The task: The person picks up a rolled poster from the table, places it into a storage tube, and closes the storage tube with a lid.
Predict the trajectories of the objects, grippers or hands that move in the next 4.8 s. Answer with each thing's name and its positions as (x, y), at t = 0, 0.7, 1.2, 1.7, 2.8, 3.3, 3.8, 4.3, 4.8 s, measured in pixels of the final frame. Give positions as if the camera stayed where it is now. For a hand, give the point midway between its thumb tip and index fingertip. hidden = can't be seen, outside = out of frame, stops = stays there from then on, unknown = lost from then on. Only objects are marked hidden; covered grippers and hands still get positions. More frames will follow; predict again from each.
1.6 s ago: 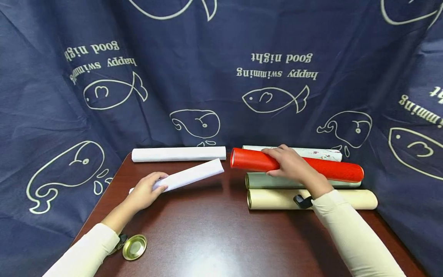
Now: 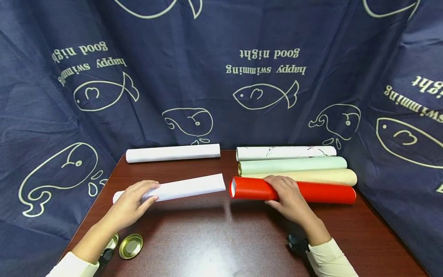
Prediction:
short rolled white poster: (170, 191) (179, 194) (201, 196) (222, 197) (216, 200) (221, 201) hidden hidden hidden
red storage tube: (293, 191) (293, 194) (290, 195) (287, 195) (284, 196) stops
left hand: (162, 193) (175, 196) (196, 197) (219, 200) (203, 202) (226, 206) (213, 212) (162, 229) (147, 247)
right hand: (269, 192) (267, 196) (264, 197) (262, 198) stops

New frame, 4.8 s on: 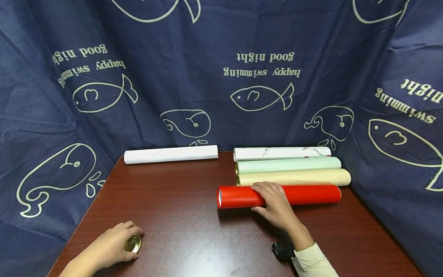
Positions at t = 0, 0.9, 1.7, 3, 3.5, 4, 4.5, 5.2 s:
red storage tube: (280, 195) (278, 196) (277, 196) (281, 196) (298, 191) (297, 184) stops
gold metal lid: (132, 245) (182, 210) (217, 198) (222, 200) (239, 195) (240, 189) stops
left hand: (145, 247) (192, 211) (223, 198) (221, 197) (200, 194) (189, 172) (188, 155) (186, 155)
right hand: (256, 199) (255, 201) (255, 201) (257, 200) (273, 195) (272, 189) (270, 187) (278, 149)

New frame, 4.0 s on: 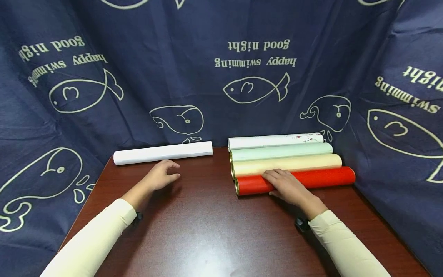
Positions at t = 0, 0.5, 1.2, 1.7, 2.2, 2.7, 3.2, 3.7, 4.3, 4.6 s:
long rolled white poster: (163, 153) (163, 153) (164, 153) (157, 161) (152, 173) (148, 178) (144, 183) (141, 186) (135, 189) (139, 193)
white patterned storage tube: (276, 142) (276, 142) (276, 142) (274, 139) (259, 141) (245, 143) (230, 143) (236, 135) (286, 168) (293, 182)
left hand: (182, 171) (181, 153) (179, 153) (172, 162) (169, 173) (164, 179) (159, 184) (159, 187) (153, 189) (157, 193)
right hand: (270, 185) (267, 182) (275, 143) (262, 139) (244, 140) (227, 146) (214, 146) (219, 139) (263, 169) (270, 184)

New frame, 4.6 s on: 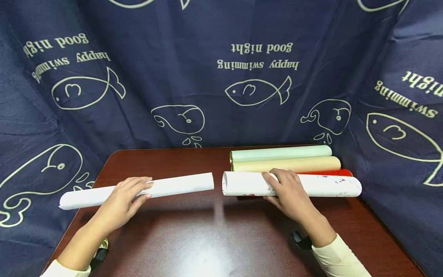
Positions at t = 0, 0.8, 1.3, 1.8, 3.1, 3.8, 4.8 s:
long rolled white poster: (138, 191) (156, 194) (173, 195) (194, 196) (198, 200) (204, 201) hidden
white patterned storage tube: (291, 185) (281, 192) (279, 194) (276, 195) stops
left hand: (156, 191) (176, 195) (199, 198) (218, 201) (164, 204) (205, 202) (178, 203)
right hand: (269, 186) (263, 194) (259, 196) (256, 198) stops

